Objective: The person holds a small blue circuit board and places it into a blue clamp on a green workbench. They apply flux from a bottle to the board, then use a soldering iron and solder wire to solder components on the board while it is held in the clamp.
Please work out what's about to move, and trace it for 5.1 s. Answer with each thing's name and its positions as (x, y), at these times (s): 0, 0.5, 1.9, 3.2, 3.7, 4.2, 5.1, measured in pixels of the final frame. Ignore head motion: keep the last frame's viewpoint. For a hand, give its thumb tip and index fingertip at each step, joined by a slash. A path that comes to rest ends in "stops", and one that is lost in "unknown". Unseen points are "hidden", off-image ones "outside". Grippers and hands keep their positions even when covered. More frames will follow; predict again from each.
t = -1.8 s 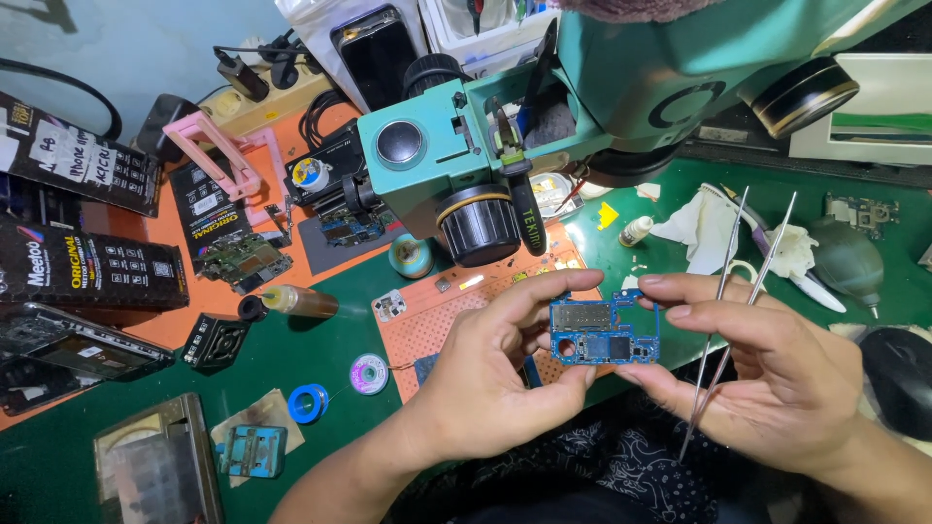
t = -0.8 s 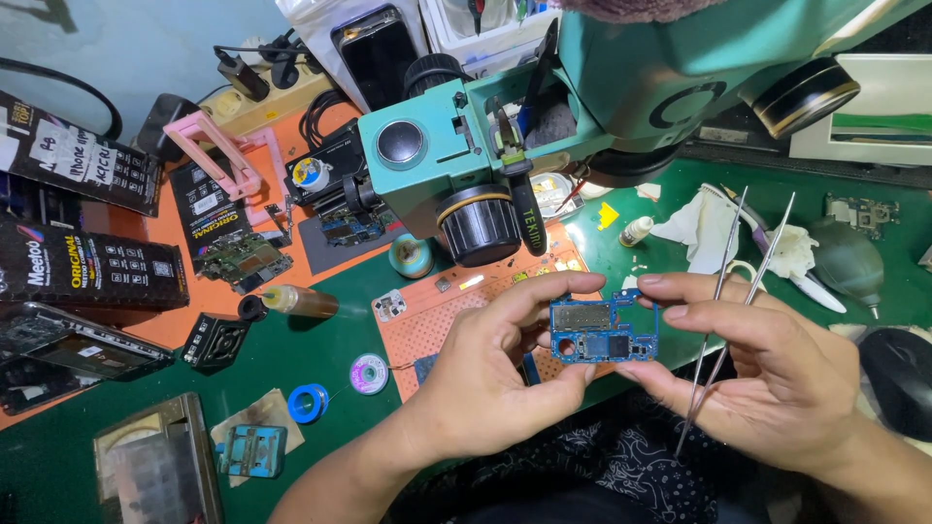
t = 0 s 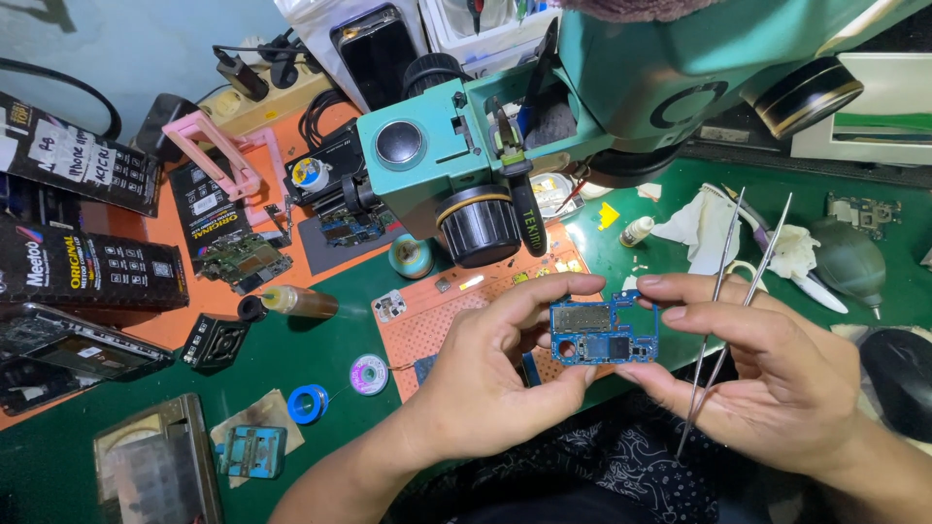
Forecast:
small blue circuit board: (603, 330) (605, 331) (608, 333) (534, 394) (553, 347) (540, 350) (601, 264)
metal tweezers: (725, 320) (730, 322) (742, 322) (598, 411) (610, 378) (586, 387) (651, 315)
large dark blue board holder: (425, 370) (425, 370) (425, 370) (460, 426) (477, 415) (390, 513) outside
left hand: (590, 374)/(600, 286) (587, 372)/(602, 288) (599, 372)/(603, 306) (485, 482)/(444, 384) (492, 464)/(454, 359) outside/(348, 475) outside
right hand: (627, 376)/(677, 318) (628, 376)/(680, 321) (633, 374)/(687, 327) (552, 444)/(561, 403) (562, 381)/(580, 358) (560, 389)/(562, 362) (632, 278)/(613, 286)

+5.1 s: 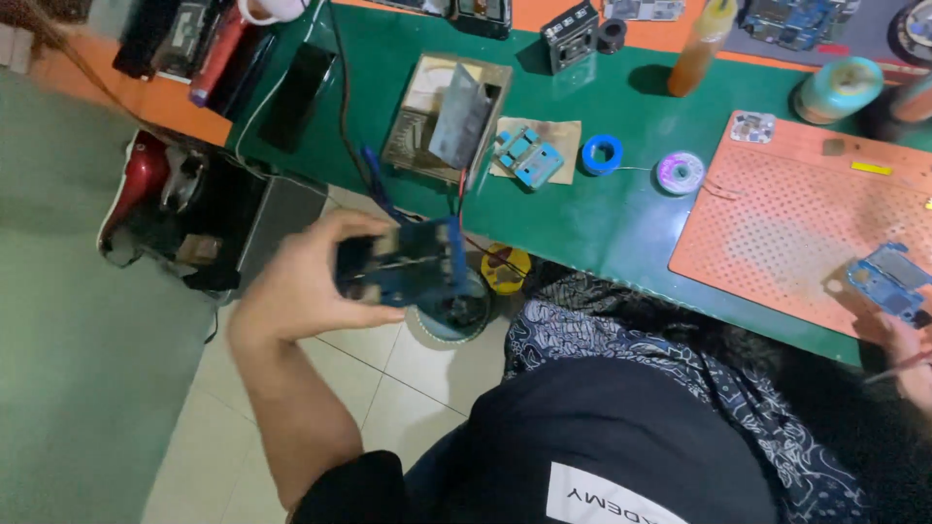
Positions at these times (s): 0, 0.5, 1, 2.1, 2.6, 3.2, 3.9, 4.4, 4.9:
small blue circuit board: (891, 282) (745, 220) (597, 94) (605, 105) stops
metal tweezers: (900, 367) (797, 259) (631, 85) (706, 251) outside outside (919, 316) outside outside
large dark blue board holder: (403, 262) (326, 132) (362, 105) (368, 114) stops
small light blue clamp: (530, 157) (530, 157) (530, 157) (649, 225) outside outside (847, 276) (898, 250) (898, 250)
stained brown pad: (537, 151) (537, 151) (537, 151) (537, 151) (536, 152) (859, 291) (819, 272) stops
desoldering wick spool with purple label: (679, 173) (679, 173) (679, 173) (679, 173) (679, 173) (679, 173) (609, 155) (585, 152) (585, 152)
blue solder wire spool: (601, 154) (601, 154) (601, 154) (601, 154) (601, 154) (601, 154) (562, 147) (551, 146) (551, 146)
left hand: (398, 321)/(379, 230) (345, 165)/(293, 148) (384, 127)/(331, 117) (503, 210)/(489, 213) (581, 181)/(566, 149) (918, 337)/(916, 261) (641, 171)/(658, 153) (846, 283)/(904, 224) (856, 219)/(876, 182)
right hand: (919, 321)/(888, 310) (747, 246)/(771, 222) (613, 121)/(619, 87) (658, 262)/(690, 243) outside outside (832, 334)/(879, 311) (926, 358)/outside outside

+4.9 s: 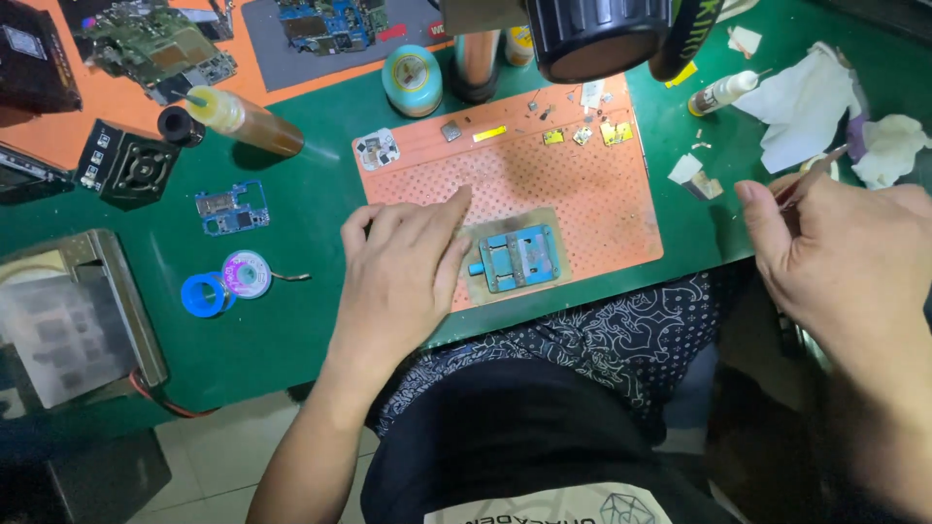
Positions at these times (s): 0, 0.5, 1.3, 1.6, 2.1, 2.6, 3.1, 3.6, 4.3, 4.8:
metal tweezers: (808, 178) (733, 167) stops
white tissue sheet: (798, 105) (798, 105) (725, 168) (703, 187) (678, 321) (355, 348) (137, 345) (172, 335) (175, 327) (175, 325)
small yellow flux bottle: (721, 93) (721, 93) (757, 181) (770, 214) (742, 375) (752, 279) (608, 269) (572, 259) (570, 258) (573, 250)
left hand: (475, 246)/(470, 199) (504, 295)/(491, 242) (495, 298)/(473, 235) (493, 290)/(474, 229) (559, 347)/(554, 293) (350, 375)/(381, 351) (189, 333)/(170, 314) (206, 326)/(147, 316) (211, 312)/(153, 301) (210, 312)/(150, 301)
right hand: (747, 189)/(786, 220) (728, 162)/(780, 163) unknown

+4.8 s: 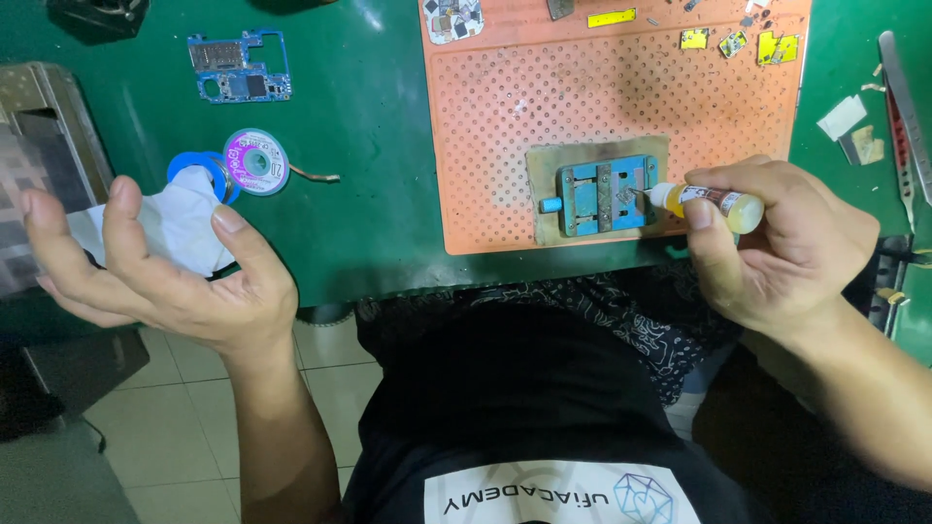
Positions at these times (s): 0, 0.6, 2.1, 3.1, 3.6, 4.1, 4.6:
white tissue sheet: (163, 223) (177, 230) (181, 223) (180, 196) (195, 204) (167, 228) (167, 228)
small yellow flux bottle: (711, 204) (827, 197) (701, 245) outside stops
left hand: (213, 212)/(128, 184) (185, 256)/(129, 188) (180, 249)/(117, 220) (218, 245)/(218, 178) (231, 255)/(185, 181) (596, 291)/(598, 197) (603, 278)/(617, 170)
right hand: (694, 195)/(698, 183) (814, 181)/(832, 154) (694, 275)/(702, 237) outside outside outside outside

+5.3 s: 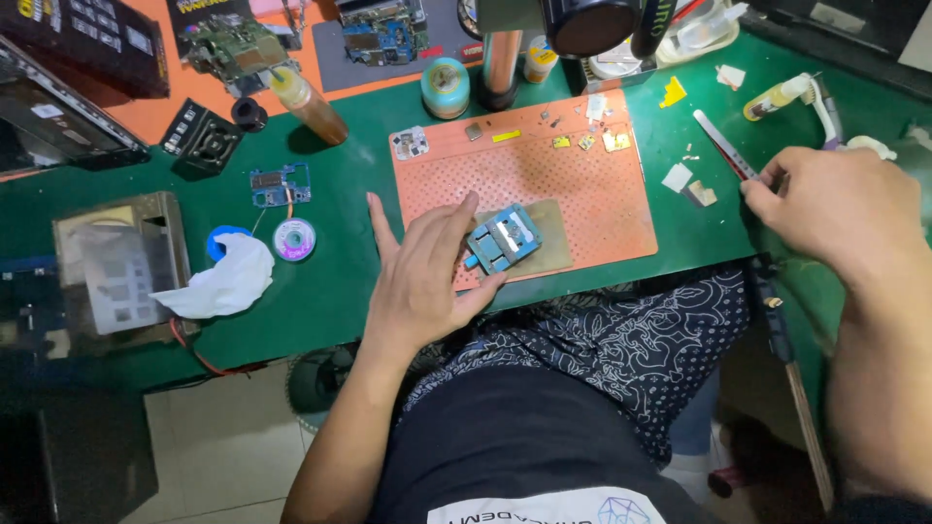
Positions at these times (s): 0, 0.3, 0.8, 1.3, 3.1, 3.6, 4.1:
desoldering wick spool with purple label: (294, 239) (294, 239) (294, 239) (294, 239) (372, 271) (397, 237) (467, 207)
left hand: (506, 273)/(474, 198) (504, 279)/(469, 203) (502, 278)/(467, 202) (506, 283)/(471, 203) (370, 278)/(354, 267) (399, 263)/(410, 241) (498, 263)/(466, 204)
right hand: (750, 185)/(771, 192) (710, 202)/(721, 198) (636, 231)/(634, 218) (640, 219)/(665, 223) unknown

